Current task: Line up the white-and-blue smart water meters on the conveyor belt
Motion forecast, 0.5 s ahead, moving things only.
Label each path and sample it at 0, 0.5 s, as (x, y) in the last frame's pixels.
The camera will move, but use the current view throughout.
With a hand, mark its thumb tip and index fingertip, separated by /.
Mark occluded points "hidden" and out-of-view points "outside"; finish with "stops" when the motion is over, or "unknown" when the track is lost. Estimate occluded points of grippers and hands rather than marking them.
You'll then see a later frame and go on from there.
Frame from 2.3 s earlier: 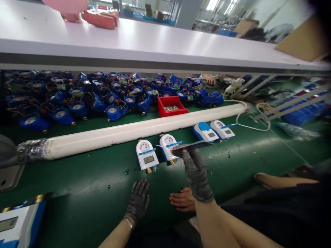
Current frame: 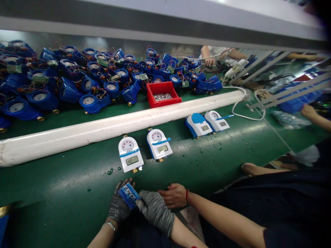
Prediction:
right hand: (164, 197)/(164, 204) (143, 199)/(141, 201)

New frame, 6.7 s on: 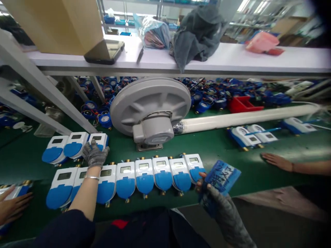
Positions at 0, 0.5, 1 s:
blue printed cards: (221, 180) (223, 166) (224, 155)

